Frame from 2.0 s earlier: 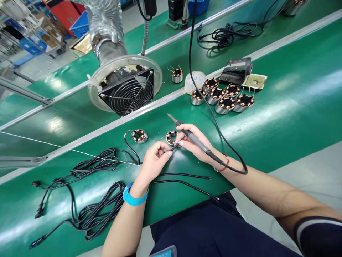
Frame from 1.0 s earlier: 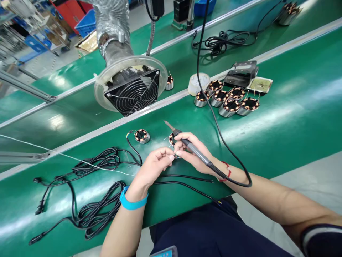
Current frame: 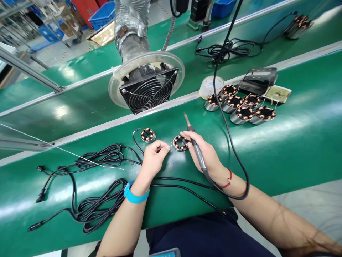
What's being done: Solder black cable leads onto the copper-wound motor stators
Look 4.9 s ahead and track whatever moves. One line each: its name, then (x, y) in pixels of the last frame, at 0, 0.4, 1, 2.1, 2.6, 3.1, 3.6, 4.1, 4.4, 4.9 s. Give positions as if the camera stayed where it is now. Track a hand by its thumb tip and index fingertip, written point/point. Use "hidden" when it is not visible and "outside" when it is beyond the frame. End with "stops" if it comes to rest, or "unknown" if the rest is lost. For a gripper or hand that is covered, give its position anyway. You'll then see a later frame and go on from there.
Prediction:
soldering iron: (198, 151) (215, 163) (219, 166) (210, 160) (189, 153) (189, 149) (194, 153) (191, 152) (188, 151) (222, 168)
right hand: (190, 144)/(183, 133) (191, 153)/(192, 148) (192, 156)/(194, 154) (186, 152)/(184, 138) (178, 145)/(169, 134) (177, 144)/(173, 133) (178, 147)/(176, 135) (179, 147)/(171, 137) (178, 144)/(172, 134) (196, 155)/(194, 148)

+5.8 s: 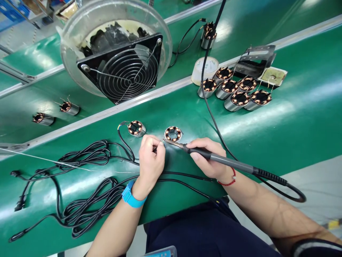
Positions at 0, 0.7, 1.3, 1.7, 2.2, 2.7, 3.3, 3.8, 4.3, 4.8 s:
soldering iron: (223, 160) (225, 160) (225, 159) (223, 161) (220, 161) (211, 161) (224, 178) (206, 168) (206, 147) (184, 145)
bundle of black cables: (85, 156) (87, 155) (88, 155) (88, 155) (88, 156) (86, 156) (82, 159) (79, 161) (74, 163) (72, 164)
left hand: (159, 143)/(160, 149) (159, 143)/(162, 149) (159, 143)/(161, 149) (159, 143)/(161, 148) (159, 142)/(161, 149) (159, 142)/(161, 148) (157, 139)/(158, 144) (154, 139)/(158, 142) (156, 139)/(159, 140) (160, 143)/(164, 143)
right hand: (192, 152)/(187, 148) (192, 151)/(188, 147) (192, 151)/(188, 148) (191, 153)/(186, 150) (189, 151)/(186, 145) (185, 152)/(179, 137) (185, 162)/(182, 166) (177, 157)/(173, 156) (179, 137)/(175, 121) (165, 138)/(159, 125)

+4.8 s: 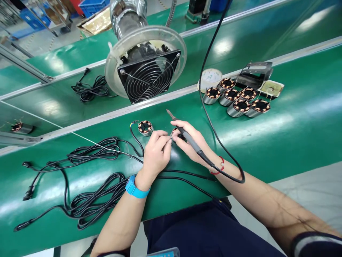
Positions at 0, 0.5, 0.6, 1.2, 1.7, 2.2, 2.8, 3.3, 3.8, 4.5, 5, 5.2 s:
soldering iron: (192, 143) (206, 148) (221, 157) (210, 163) (226, 158) (191, 141) (209, 160) (222, 164) (220, 164) (216, 155) (194, 144) (193, 144)
bundle of black cables: (95, 151) (95, 151) (95, 150) (95, 151) (95, 150) (96, 150) (103, 148) (109, 147) (108, 148) (107, 149) (103, 150) (101, 151)
right hand: (175, 136)/(170, 124) (187, 139)/(180, 130) (197, 147)/(192, 138) (189, 156)/(184, 152) (202, 151)/(197, 139) (176, 135)/(168, 131) (190, 150)/(184, 142) (197, 156)/(194, 152) (195, 157)/(192, 152) (191, 148)/(187, 135) (179, 139)/(174, 127) (180, 140)/(175, 130)

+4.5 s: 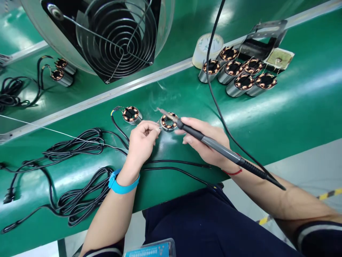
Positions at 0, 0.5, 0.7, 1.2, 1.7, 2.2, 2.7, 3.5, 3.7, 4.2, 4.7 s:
soldering iron: (214, 144) (187, 132) (186, 132) (175, 128) (183, 133) (185, 131) (186, 131) (188, 133) (187, 132) (187, 131) (192, 130)
copper-wound motor stator: (169, 122) (168, 123) (167, 122) (166, 123) (171, 131) (172, 132) (174, 135) (175, 139) stops
bundle of black cables: (76, 146) (72, 147) (71, 148) (68, 148) (70, 147) (71, 145) stops
left hand: (160, 129)/(159, 132) (159, 129)/(159, 132) (159, 129)/(158, 132) (158, 131)/(150, 124) (161, 128)/(161, 132) (158, 124)/(156, 136) (164, 126)/(159, 137) (165, 130)/(163, 134) (166, 131)/(162, 134) (166, 129)/(167, 131) (166, 134)/(160, 140)
right hand: (184, 136)/(177, 121) (170, 127)/(163, 112) (170, 128)/(164, 116) (165, 128)/(156, 115) (170, 135)/(162, 121) (172, 126)/(162, 115) (171, 125)/(163, 116) (171, 126)/(165, 116) (171, 126)/(165, 116) (172, 126)/(165, 116) (180, 125)/(169, 113)

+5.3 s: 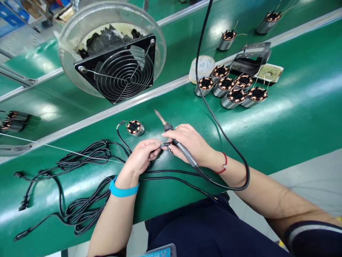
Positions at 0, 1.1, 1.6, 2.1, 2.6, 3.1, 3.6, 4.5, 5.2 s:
soldering iron: (182, 148) (190, 138) (191, 131) (189, 134) (194, 125) (190, 128) (182, 141) (268, 81) outside
copper-wound motor stator: (173, 148) (120, 115) hidden hidden hidden hidden hidden hidden hidden
copper-wound motor stator: (135, 128) (126, 127) (100, 104) (50, 59) stops
bundle of black cables: (85, 156) (75, 159) (72, 160) (47, 127) (17, 87) stops
copper-wound motor stator: (227, 40) (227, 40) (227, 40) (227, 40) (227, 40) (227, 40) (227, 40) (227, 40) (162, 55)
left hand: (165, 142)/(165, 150) (127, 120)/(126, 116) (115, 75)/(109, 68) unknown
right hand: (171, 145)/(162, 137) (178, 131)/(170, 122) (180, 122)/(173, 113) (175, 127)/(170, 119) (180, 117)/(177, 110) (176, 118)/(172, 113) (170, 139)/(161, 132) (253, 54)/(236, 52) outside

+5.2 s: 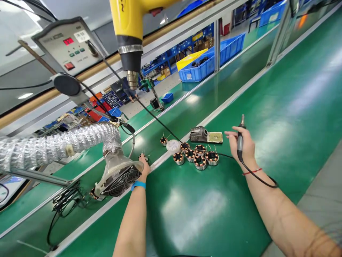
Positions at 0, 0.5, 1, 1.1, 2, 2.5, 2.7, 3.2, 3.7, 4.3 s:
soldering iron: (240, 141) (234, 142) (229, 144) (230, 145) (204, 183) (190, 202) (177, 234) (170, 230) (175, 221) (177, 212)
copper-wound motor stator: (144, 158) (154, 147) (153, 156) (157, 163) (183, 167) stops
copper-wound motor stator: (164, 141) (162, 142) (161, 150) (166, 159) (188, 181) (179, 193) (163, 223) (161, 232) (164, 226) (167, 213)
left hand: (145, 162)/(143, 153) (163, 149)/(158, 143) (160, 156)/(160, 153) (164, 164)/(164, 162) (115, 249)/(115, 239) (132, 251)/(132, 256) (142, 240)/(145, 233) (153, 234)/(153, 239) (152, 222)/(154, 228) (150, 221)/(153, 226)
right hand: (230, 134)/(232, 127) (223, 136)/(223, 130) (221, 138)/(219, 132) (220, 139)/(219, 132) (196, 182)/(193, 178) (183, 198)/(180, 197) (171, 229)/(166, 229) (170, 238)/(158, 232) (173, 233)/(160, 217) (171, 219)/(163, 205)

